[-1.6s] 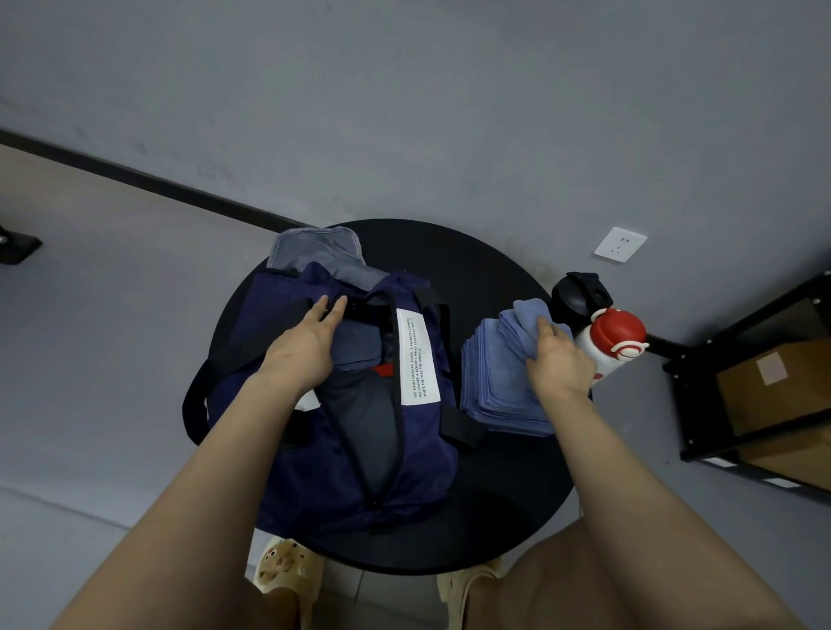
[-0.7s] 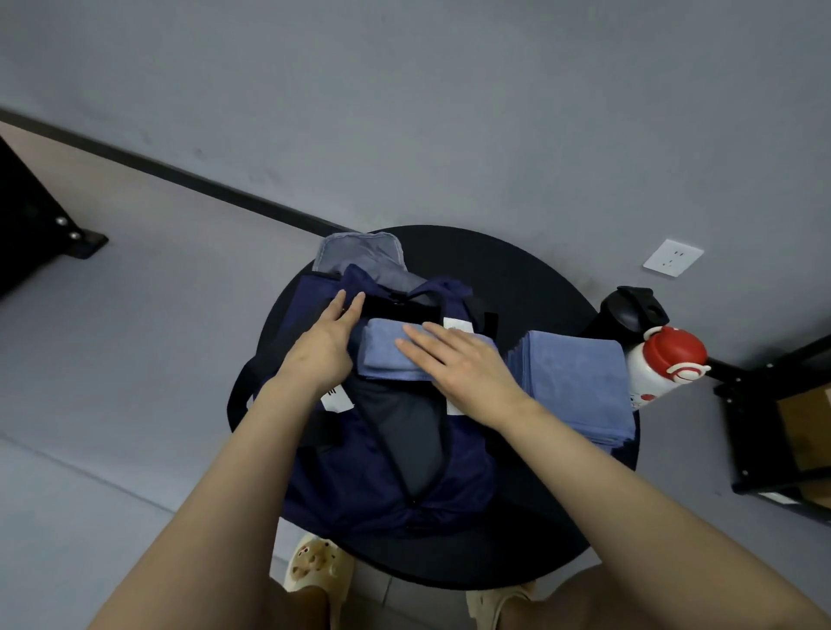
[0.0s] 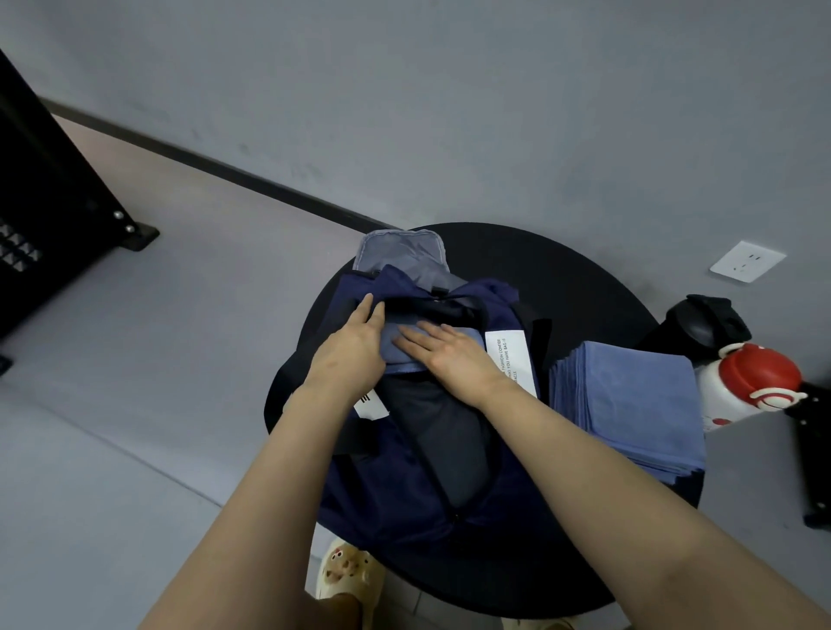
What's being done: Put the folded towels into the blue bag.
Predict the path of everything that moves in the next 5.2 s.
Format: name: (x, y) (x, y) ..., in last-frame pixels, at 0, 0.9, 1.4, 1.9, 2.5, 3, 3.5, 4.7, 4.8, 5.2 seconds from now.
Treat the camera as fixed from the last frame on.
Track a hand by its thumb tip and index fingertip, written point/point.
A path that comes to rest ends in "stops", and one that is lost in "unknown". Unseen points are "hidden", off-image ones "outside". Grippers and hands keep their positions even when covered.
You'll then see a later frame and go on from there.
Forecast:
folded blue towel: (422, 347) (415, 336) (423, 331) (425, 334) (428, 335) (428, 336) (430, 338) (448, 352) stops
left hand: (365, 344)/(377, 294) (356, 340)/(372, 273) (360, 340)/(377, 273) (361, 343)/(381, 277) (366, 344)/(385, 276) (368, 339)/(387, 274) (375, 348)/(392, 280) (401, 358)/(426, 295) stops
right hand: (427, 354)/(396, 329) (419, 342)/(399, 314) (407, 358)/(388, 323) (425, 352)/(400, 323) (394, 353)/(391, 315) (389, 363)/(390, 319) (390, 362)/(392, 321) (548, 370)/(553, 325) (568, 378)/(574, 335) (627, 407)/(644, 364)

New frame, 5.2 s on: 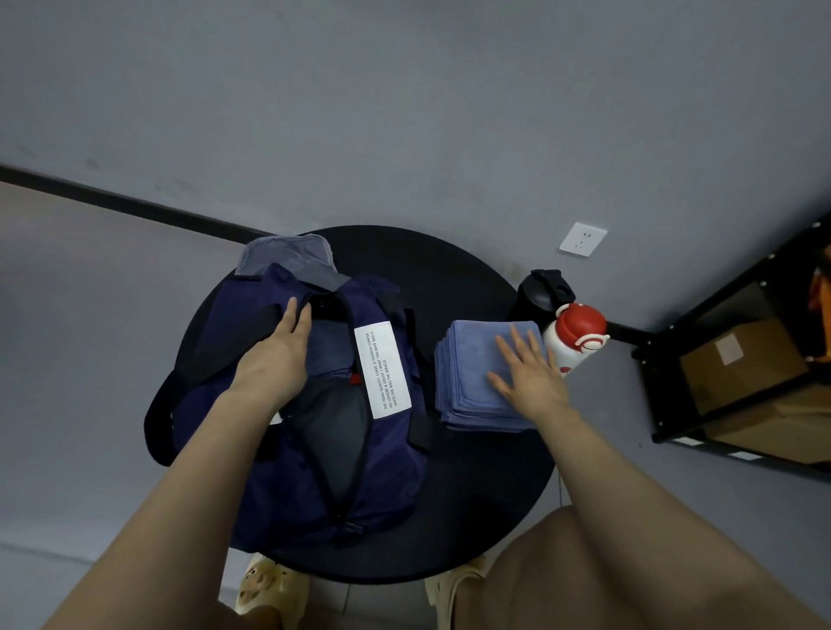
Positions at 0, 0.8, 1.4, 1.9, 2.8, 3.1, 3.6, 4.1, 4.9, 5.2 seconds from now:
folded blue towel: (500, 365) (501, 365) (507, 356) (502, 355) (494, 344) (452, 317) (359, 329) (312, 348) (294, 338) (297, 336)
left hand: (280, 359)/(300, 299) (278, 362)/(300, 300) (278, 363)/(300, 300) (279, 362)/(302, 300) (274, 362)/(297, 298) (262, 363)/(284, 297) (247, 364)/(271, 294) (250, 362)/(260, 292) (224, 356)/(244, 282) (230, 359)/(252, 285)
right hand: (490, 371)/(501, 332) (515, 377)/(541, 347) (540, 366)/(547, 347) (464, 373)/(502, 329) (501, 367)/(510, 322) (462, 345)/(473, 291) (392, 373)/(371, 313) (339, 376)/(303, 341) (305, 338)/(275, 308) (316, 337)/(291, 305)

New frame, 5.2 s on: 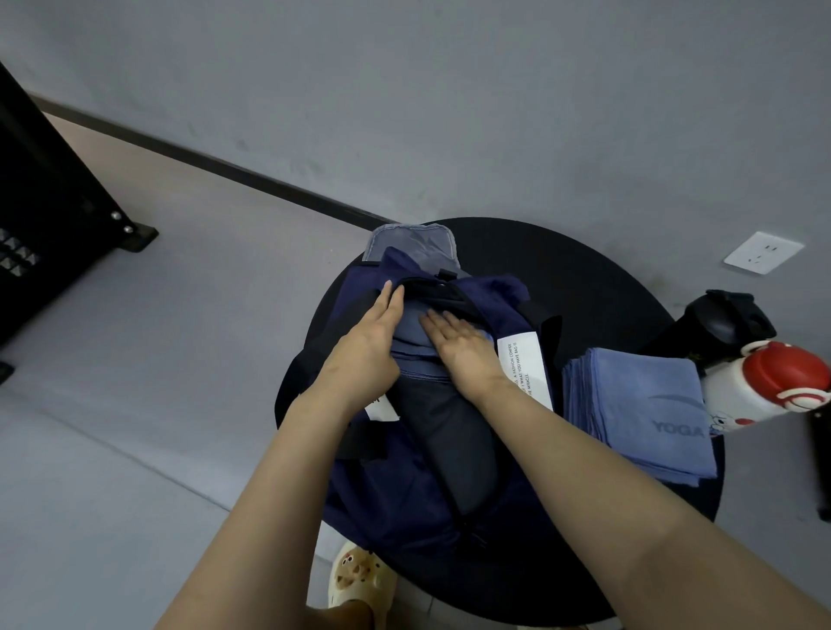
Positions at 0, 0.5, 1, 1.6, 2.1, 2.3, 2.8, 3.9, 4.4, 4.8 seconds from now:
folded blue towel: (428, 335) (436, 338) (431, 331) (441, 330) (446, 331) (451, 330) (452, 331) (461, 350) stops
left hand: (371, 355)/(399, 280) (378, 358)/(405, 284) (380, 355)/(405, 282) (388, 354)/(411, 282) (393, 353)/(411, 275) (399, 353)/(419, 276) (407, 360)/(420, 282) (409, 365)/(439, 303) (413, 361)/(443, 302) (416, 363)/(447, 303)
right hand: (445, 337)/(424, 302) (435, 382)/(430, 352) (450, 364)/(442, 343) (413, 347)/(417, 301) (401, 364)/(410, 312) (406, 367)/(400, 327) (410, 367)/(402, 327) (585, 390)/(588, 344) (632, 421)/(648, 383) (653, 419)/(671, 386)

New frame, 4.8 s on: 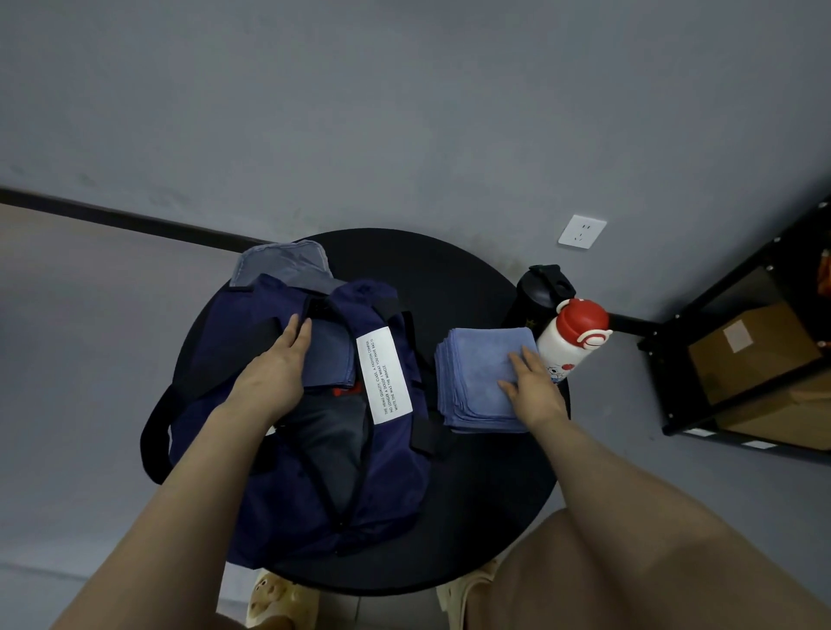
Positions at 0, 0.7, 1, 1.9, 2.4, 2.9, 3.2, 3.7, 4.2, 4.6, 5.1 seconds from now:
folded blue towel: (495, 370) (497, 357) (494, 354) (440, 317) (340, 349) (306, 355) (302, 346) (308, 330) (315, 333) stops
left hand: (277, 373)/(302, 312) (277, 373)/(303, 312) (279, 371)/(305, 312) (260, 374)/(285, 305) (238, 376)/(261, 302) (230, 367)/(244, 289) (220, 367)/(239, 285) (233, 370)/(252, 296) (236, 366)/(255, 288) stops
right hand: (503, 380)/(515, 350) (522, 367)/(527, 350) (459, 376)/(495, 335) (451, 345)/(463, 298) (377, 376)/(342, 334) (312, 384)/(280, 350) (306, 379)/(274, 343) (331, 337)/(303, 319) (338, 369)/(303, 331) (296, 366)/(293, 338) (305, 359)/(305, 325)

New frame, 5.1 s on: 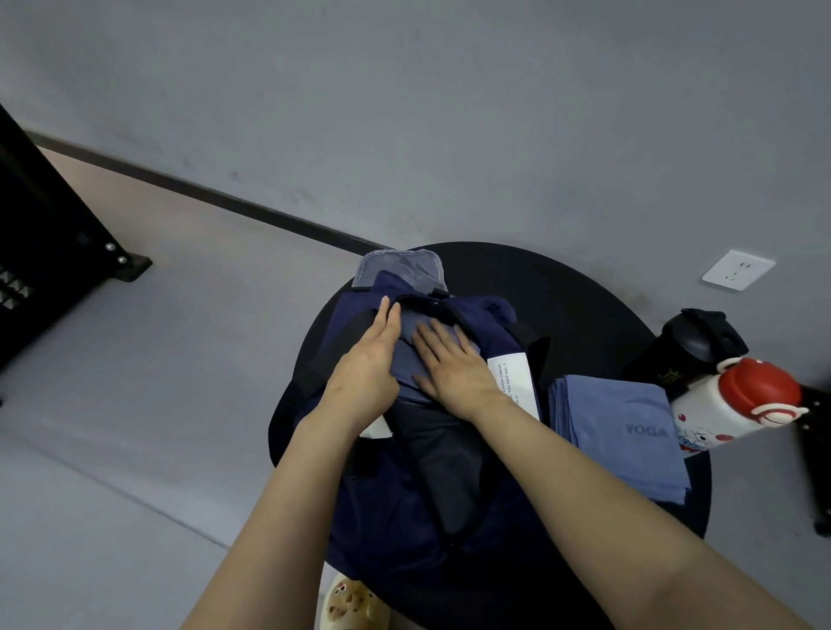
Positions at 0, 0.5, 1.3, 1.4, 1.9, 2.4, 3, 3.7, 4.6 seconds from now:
folded blue towel: (431, 352) (432, 350) (435, 353) (435, 353) (435, 351) (435, 352) (446, 359) stops
left hand: (373, 373)/(394, 299) (370, 375)/(393, 299) (380, 373)/(400, 298) (380, 374)/(400, 300) (375, 381)/(397, 305) (375, 376)/(397, 301) (393, 385)/(418, 317) (408, 384)/(432, 321) (407, 384)/(434, 320)
right hand: (421, 375)/(424, 339) (437, 368)/(414, 334) (395, 379)/(406, 328) (397, 378)/(408, 329) (388, 365)/(400, 318) (390, 373)/(398, 329) (483, 373)/(484, 329) (637, 445)/(666, 418) (667, 417)/(674, 415)

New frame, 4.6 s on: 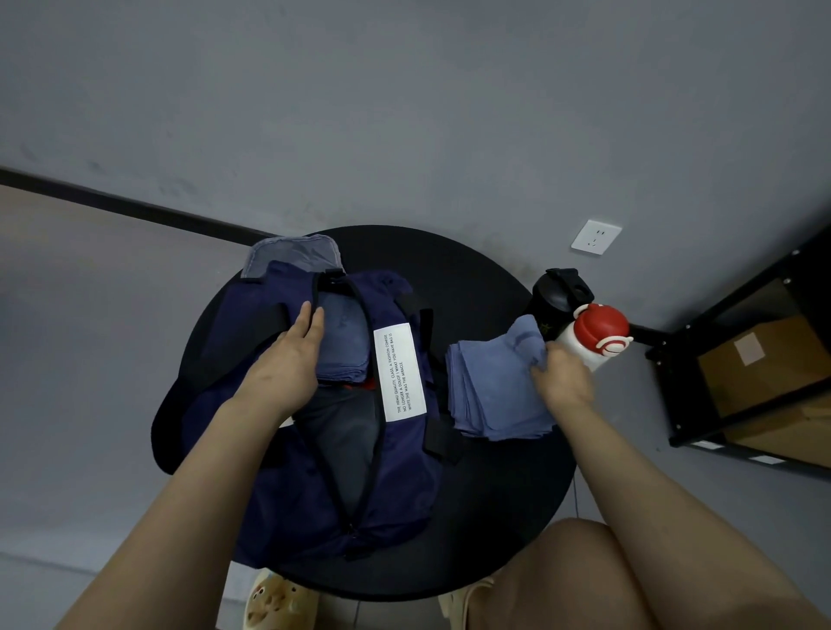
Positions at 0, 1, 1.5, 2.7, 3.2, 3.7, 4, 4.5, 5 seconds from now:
folded blue towel: (510, 368) (504, 361) (448, 313) (322, 325) (318, 320) (322, 312) (322, 312) (322, 312) (329, 306)
left hand: (293, 362)/(316, 296) (281, 362)/(306, 297) (272, 363)/(294, 295) (248, 355)/(263, 282) (247, 356)/(267, 281) (249, 358)/(272, 284) (254, 355)/(276, 282) (250, 352)/(274, 276) (248, 344)/(269, 269)
right hand: (539, 363)/(545, 360) (508, 375)/(510, 350) (459, 328)/(467, 289) (318, 343)/(295, 311) (326, 331)/(297, 310) (372, 313)/(382, 303) (348, 294)/(367, 273) (415, 270)/(399, 261) (316, 355)/(315, 342)

